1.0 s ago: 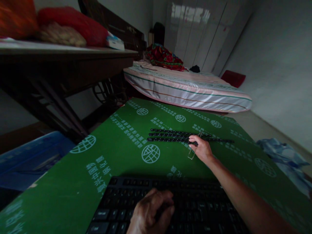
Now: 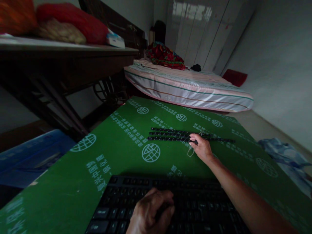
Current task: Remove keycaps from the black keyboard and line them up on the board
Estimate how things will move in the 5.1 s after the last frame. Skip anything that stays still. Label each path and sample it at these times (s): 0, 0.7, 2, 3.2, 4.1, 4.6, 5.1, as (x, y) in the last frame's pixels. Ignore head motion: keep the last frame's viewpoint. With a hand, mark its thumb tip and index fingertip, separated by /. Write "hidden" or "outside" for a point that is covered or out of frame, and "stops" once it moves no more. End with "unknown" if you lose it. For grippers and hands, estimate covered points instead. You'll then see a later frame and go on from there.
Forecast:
wire keycap puller: (195, 144) (195, 144) (232, 178) (193, 197) (191, 197) (194, 196) (198, 197)
left hand: (170, 206)/(173, 202) (169, 208)/(174, 204) (172, 202)/(176, 196) (173, 203)/(178, 199) (172, 206)/(178, 197) (178, 209)/(181, 204) (182, 205)/(184, 207)
right hand: (191, 142)/(189, 136) (191, 142)/(189, 136) (211, 174)/(208, 175) (178, 201)/(184, 211) (184, 197)/(185, 199) (185, 198)/(185, 198) (188, 200)/(188, 199)

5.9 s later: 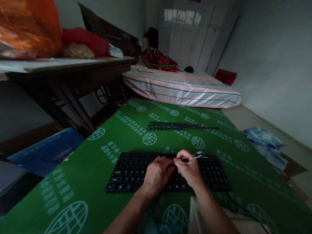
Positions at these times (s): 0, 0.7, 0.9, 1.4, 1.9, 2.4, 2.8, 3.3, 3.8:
wire keycap puller: (187, 159) (189, 161) (189, 161) (188, 160) (189, 159) (191, 156) (183, 165) (177, 166) (181, 158)
black keycap: hidden (171, 164) (171, 163) (171, 160) (171, 160) (170, 158) (169, 157) (167, 158) (171, 154)
left hand: (171, 168)/(173, 167) (169, 166)/(173, 165) (170, 166)/(173, 166) (169, 165)/(171, 157) (170, 163)/(172, 160) (169, 161)/(170, 158) (168, 161)/(170, 158) (165, 160)/(168, 158) (165, 163)/(166, 156)
right hand: (174, 159)/(177, 161) (175, 160)/(174, 164) (175, 159)/(174, 164) (176, 158)/(174, 160) (177, 156)/(175, 155) (185, 150)/(179, 143) (174, 161)/(172, 162) (169, 162)/(166, 165) (174, 155)/(171, 158)

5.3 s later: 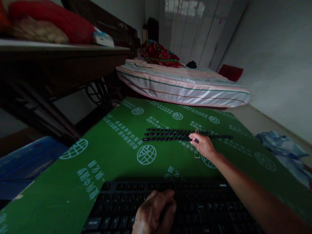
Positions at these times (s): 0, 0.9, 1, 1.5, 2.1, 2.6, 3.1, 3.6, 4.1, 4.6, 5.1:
wire keycap puller: (197, 141) (197, 141) (197, 141) (197, 141) (197, 141) (196, 141) (201, 142) (220, 175) (211, 202) (208, 202) (214, 205)
right hand: (192, 141)/(189, 138) (193, 141)/(189, 138) (193, 141)/(189, 138) (192, 141)/(188, 138) (193, 140)/(188, 138) (194, 141)/(189, 138) (195, 140)/(192, 137) (210, 173)/(202, 162) (217, 198)/(193, 173) (206, 193)/(194, 184) (200, 200)/(200, 198)

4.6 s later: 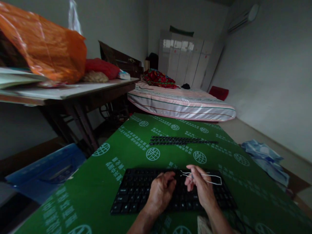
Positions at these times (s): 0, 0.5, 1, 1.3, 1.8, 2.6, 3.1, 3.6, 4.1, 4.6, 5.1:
right hand: (193, 168)/(187, 168) (190, 173)/(190, 175) (190, 174)/(189, 175) stops

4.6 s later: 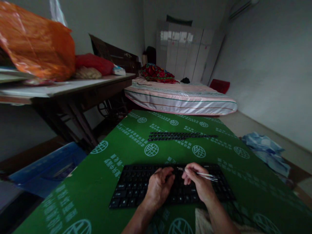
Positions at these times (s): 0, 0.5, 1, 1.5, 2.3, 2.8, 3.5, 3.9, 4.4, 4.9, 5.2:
left hand: (172, 175)/(174, 171) (172, 175)/(175, 171) (172, 176)/(175, 171) (173, 176)/(174, 171) (174, 180)/(175, 171) stops

